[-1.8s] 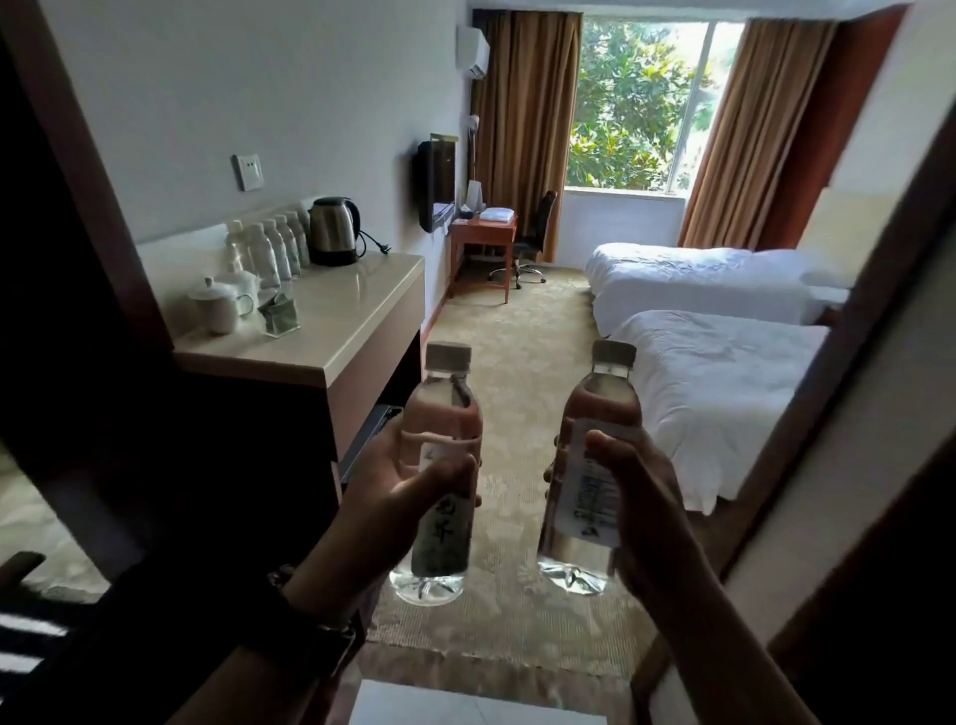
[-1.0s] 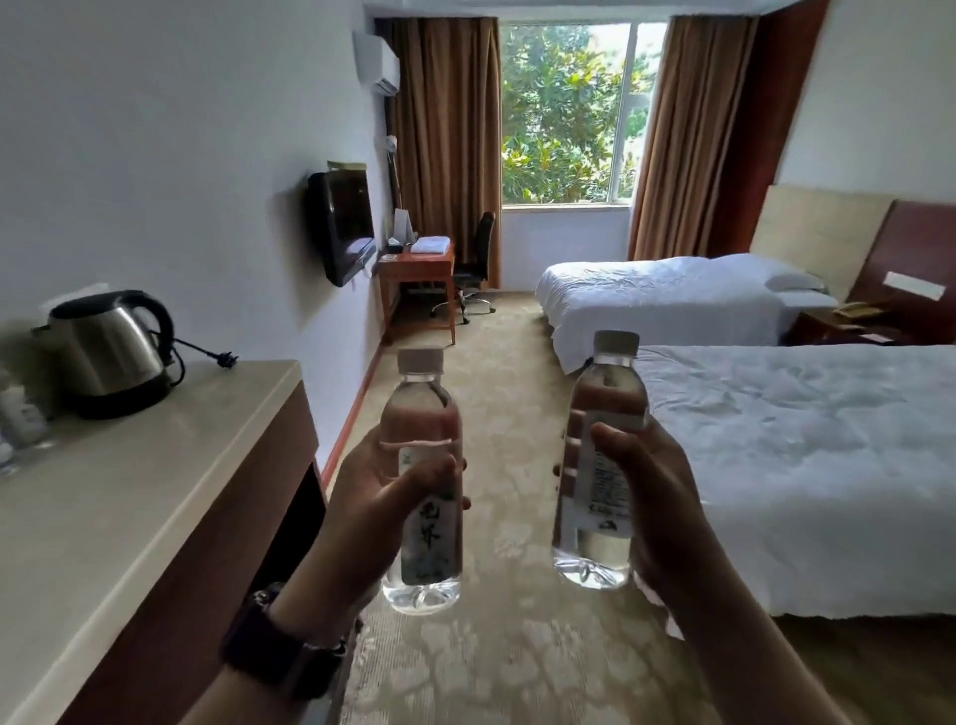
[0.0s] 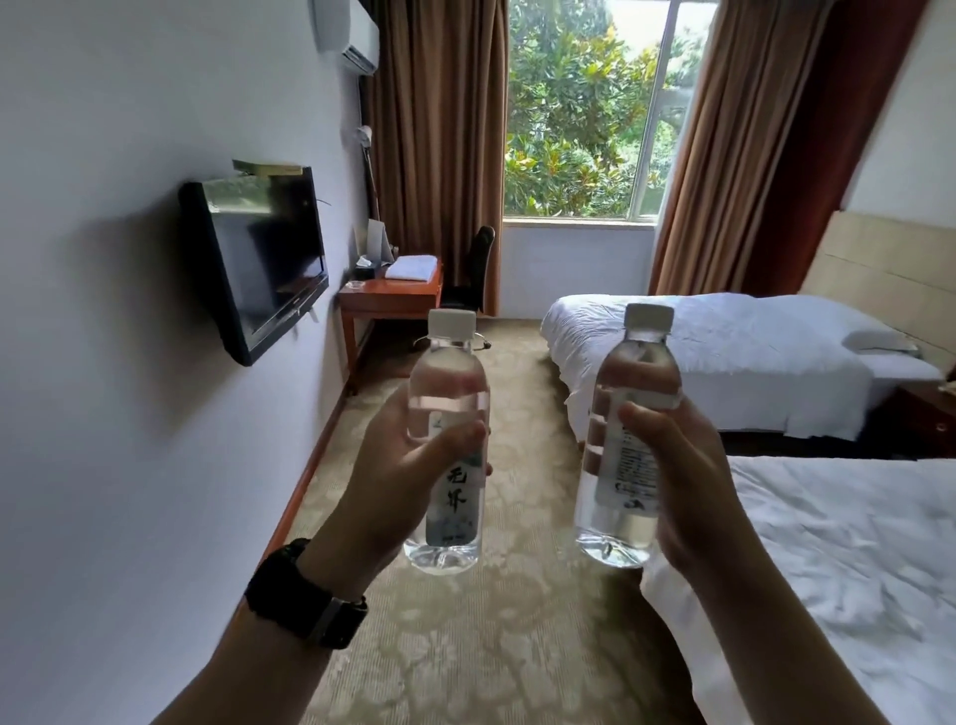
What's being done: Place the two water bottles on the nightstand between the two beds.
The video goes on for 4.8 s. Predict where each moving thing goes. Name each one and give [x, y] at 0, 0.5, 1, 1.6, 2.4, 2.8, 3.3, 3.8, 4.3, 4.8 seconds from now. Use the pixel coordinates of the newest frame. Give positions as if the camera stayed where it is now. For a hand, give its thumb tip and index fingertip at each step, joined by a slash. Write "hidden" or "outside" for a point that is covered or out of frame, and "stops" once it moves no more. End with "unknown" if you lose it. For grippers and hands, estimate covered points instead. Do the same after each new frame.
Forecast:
clear water bottle with white cap: [447, 442] [486, 273] [468, 232] [522, 211] [678, 219] [751, 218] [855, 220] [952, 236] outside outside
clear water bottle with white cap: [629, 438] [560, 279] [519, 236] [559, 217] [708, 228] [780, 233] [899, 238] outside outside outside
left hand: [481, 428]/[478, 390] [501, 262]/[498, 258] [477, 223]/[476, 223] [529, 207]/[529, 207] [683, 216]/[691, 215] [755, 215]/[763, 219] [861, 219]/[870, 218] outside outside outside
right hand: [619, 413]/[603, 394] [556, 264]/[551, 260] [514, 223]/[515, 226] [555, 207]/[558, 207] [709, 221]/[722, 226] [783, 227]/[796, 231] [896, 230]/[917, 239] outside outside outside

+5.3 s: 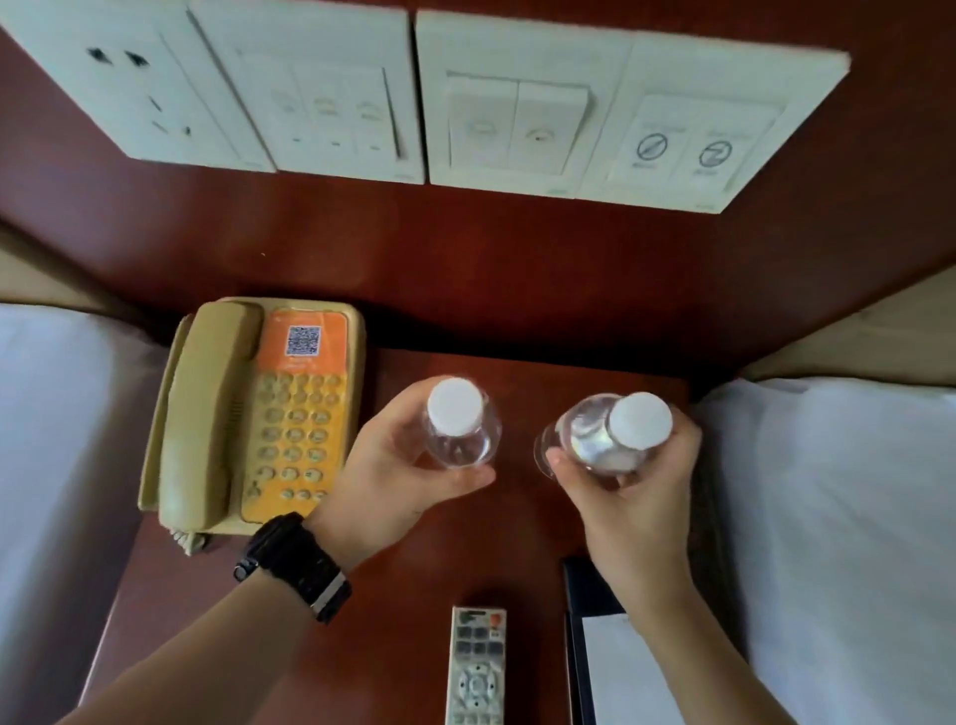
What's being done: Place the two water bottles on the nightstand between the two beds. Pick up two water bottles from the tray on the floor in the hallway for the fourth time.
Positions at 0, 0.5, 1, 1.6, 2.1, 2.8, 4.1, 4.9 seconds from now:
clear water bottle with white cap: [460, 426] [466, 384] [481, 350] [496, 348] [508, 343] [516, 349] hidden hidden
clear water bottle with white cap: [600, 437] [593, 414] [574, 358] [571, 354] [583, 354] [590, 361] hidden hidden
left hand: [491, 478]/[479, 389] [483, 438]/[473, 374] [482, 412]/[488, 349] [483, 414]/[505, 360] [503, 413]/[514, 353] [540, 381]/[499, 292] unknown
right hand: [554, 461]/[633, 411] [534, 449]/[577, 406] [536, 413]/[569, 366] [526, 406]/[566, 360] [531, 409]/[571, 368] [571, 368]/[659, 285] unknown

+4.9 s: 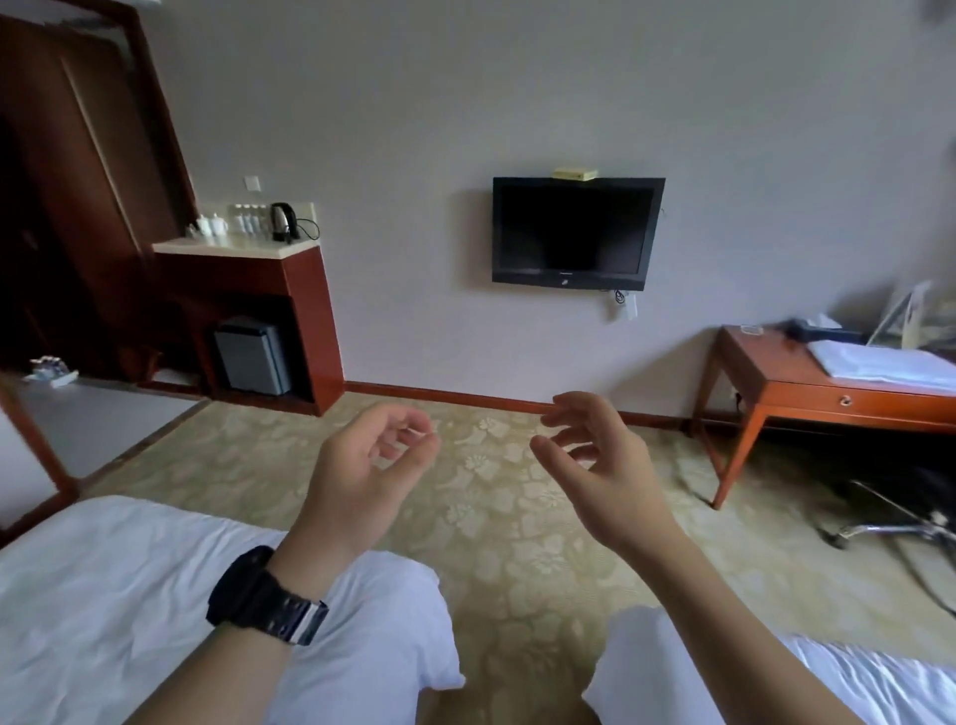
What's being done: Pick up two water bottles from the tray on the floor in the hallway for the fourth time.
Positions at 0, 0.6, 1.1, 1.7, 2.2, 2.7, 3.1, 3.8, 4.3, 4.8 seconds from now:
left hand: [434, 440]/[435, 425] [491, 267]/[493, 266] [473, 243]/[471, 241] [309, 241]/[306, 237] [232, 224]/[230, 220] [153, 211]/[150, 207] [87, 216]/[81, 213] [16, 204]/[10, 205] outside outside
right hand: [534, 441]/[547, 405] [533, 271]/[540, 258] [496, 244]/[498, 237] [326, 232]/[323, 225] [250, 218]/[246, 211] [170, 210]/[166, 203] [102, 212]/[99, 205] [29, 205]/[28, 200] outside outside

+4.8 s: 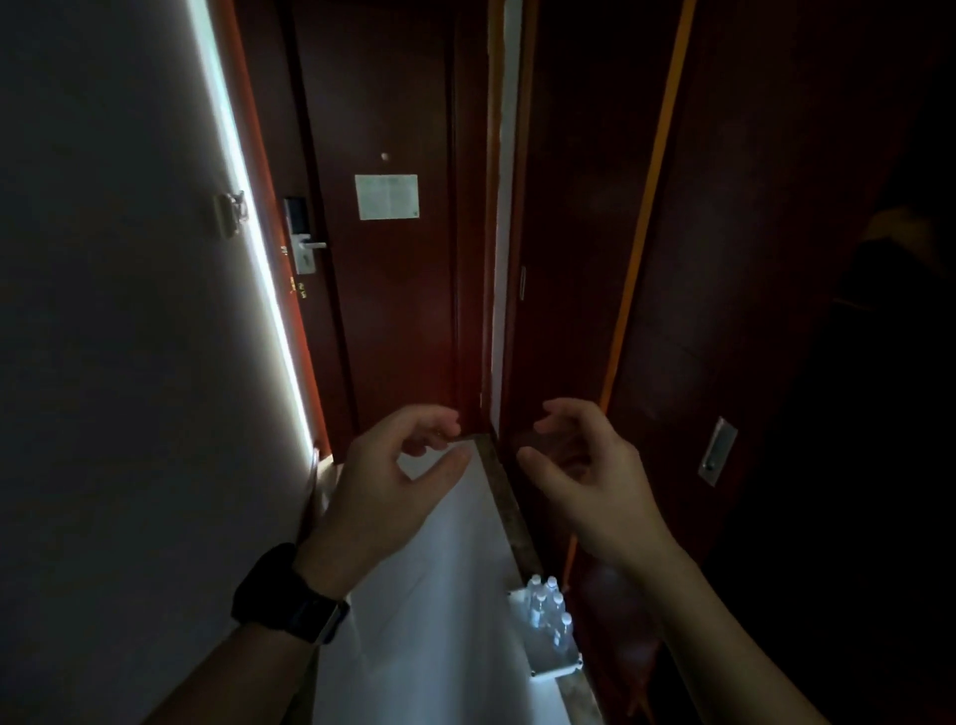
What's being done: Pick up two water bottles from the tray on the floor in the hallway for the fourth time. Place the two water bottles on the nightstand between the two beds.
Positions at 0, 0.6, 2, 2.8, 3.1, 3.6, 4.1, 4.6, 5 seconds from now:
clear water bottle with white cap: hidden hidden [538, 534] [532, 565] [557, 481] [578, 299] [591, 312] [505, 526] hidden
clear water bottle with white cap: hidden hidden [542, 542] [537, 594] [578, 502] [602, 325] [588, 359] [369, 660] hidden
left hand: [464, 447]/[463, 422] [497, 293]/[497, 285] [536, 536]/[541, 535] [531, 576]/[539, 566] [554, 488]/[563, 482] [583, 299]/[595, 294] [584, 309]/[623, 305] [455, 507]/[529, 604] unknown
right hand: [522, 452]/[538, 405] [521, 295]/[534, 278] [538, 542]/[551, 544] [530, 578]/[545, 580] [559, 489]/[579, 487] [588, 311]/[613, 295] [589, 338]/[622, 335] [442, 653]/[380, 677] unknown

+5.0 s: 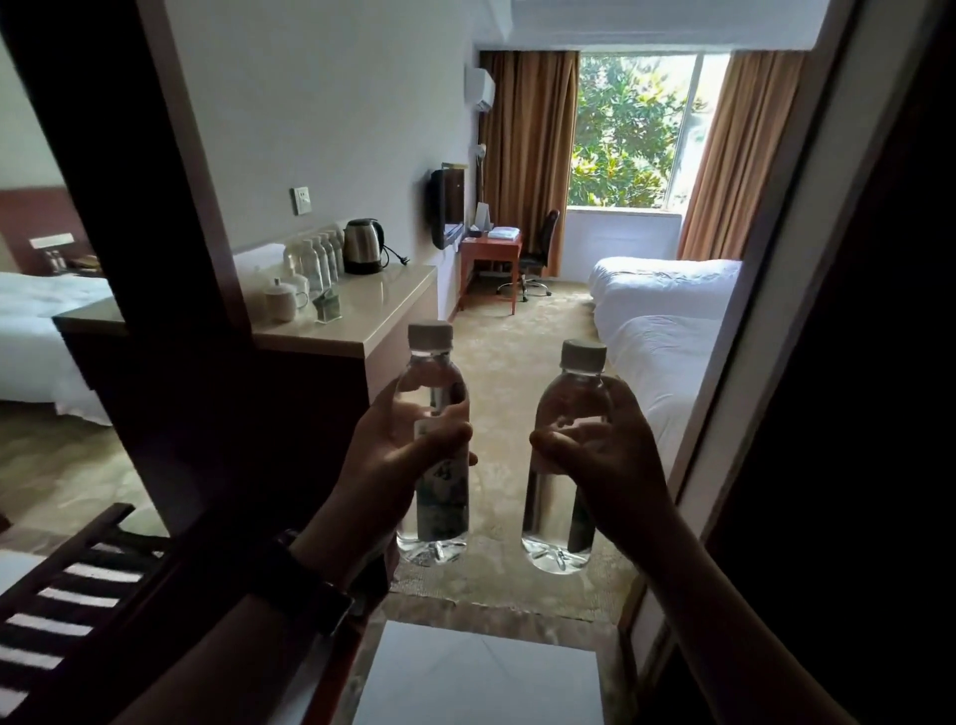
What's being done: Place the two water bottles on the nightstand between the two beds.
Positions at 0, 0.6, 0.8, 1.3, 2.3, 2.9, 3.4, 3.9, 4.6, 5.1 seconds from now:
clear water bottle with white cap: [432, 444] [479, 257] [511, 247] [536, 215] [545, 194] [541, 186] [560, 185] [618, 184] [683, 188] [741, 191]
clear water bottle with white cap: [569, 457] [539, 267] [556, 256] [569, 222] [565, 198] [557, 191] [574, 190] [630, 191] [694, 198] [754, 199]
left hand: [464, 428]/[451, 389] [493, 249]/[489, 240] [524, 242]/[520, 233] [544, 209]/[540, 206] [550, 192]/[549, 189] [546, 183]/[544, 182] [565, 183]/[565, 181] [620, 183]/[624, 180] [685, 188]/[690, 183] [743, 192]/[748, 187]
right hand: [534, 443]/[562, 396] [525, 256]/[542, 246] [545, 248]/[559, 236] [560, 215]/[570, 208] [559, 196]/[564, 189] [552, 190]/[557, 183] [570, 187]/[575, 183] [627, 187]/[635, 184] [692, 193]/[698, 189] [751, 193]/[761, 191]

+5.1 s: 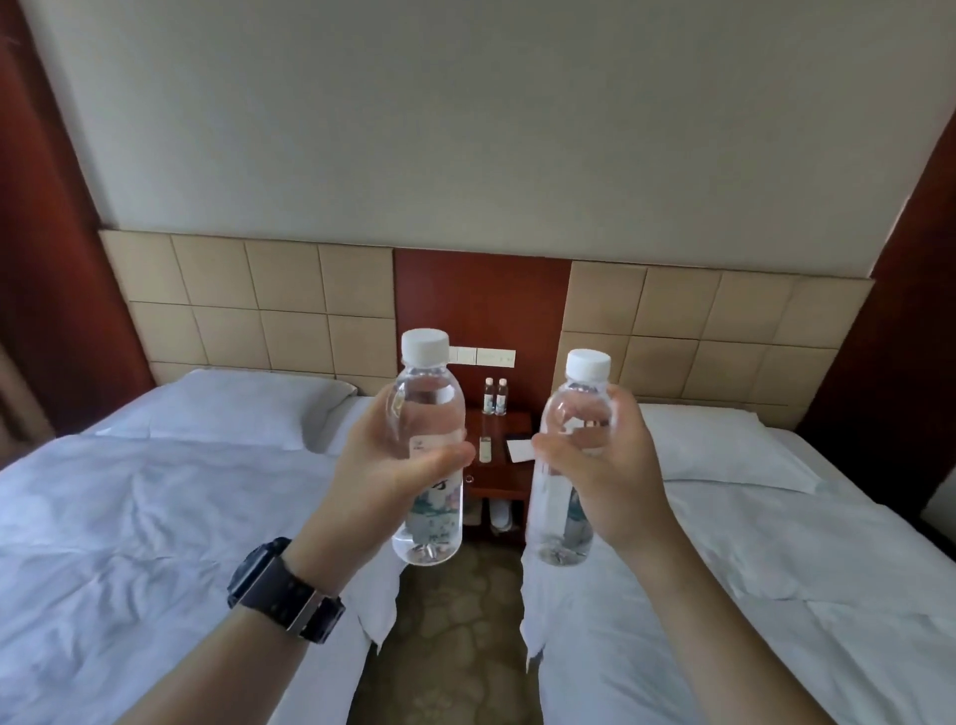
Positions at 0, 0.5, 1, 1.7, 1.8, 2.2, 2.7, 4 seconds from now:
clear water bottle with white cap: [427, 448] [442, 300] [481, 295] [475, 379] [474, 389] [473, 405] stops
clear water bottle with white cap: [572, 457] [510, 312] [522, 304] [510, 380] [510, 390] [513, 406] stops
left hand: [469, 454]/[457, 392] [461, 301]/[455, 282] [491, 295]/[485, 288] [482, 386]/[479, 374] [481, 395]/[477, 384] [479, 412]/[476, 401] stops
right hand: [532, 437]/[567, 389] [491, 302]/[513, 284] [512, 302]/[523, 288] [503, 384]/[512, 371] [504, 393]/[513, 380] [504, 410]/[517, 400] stops

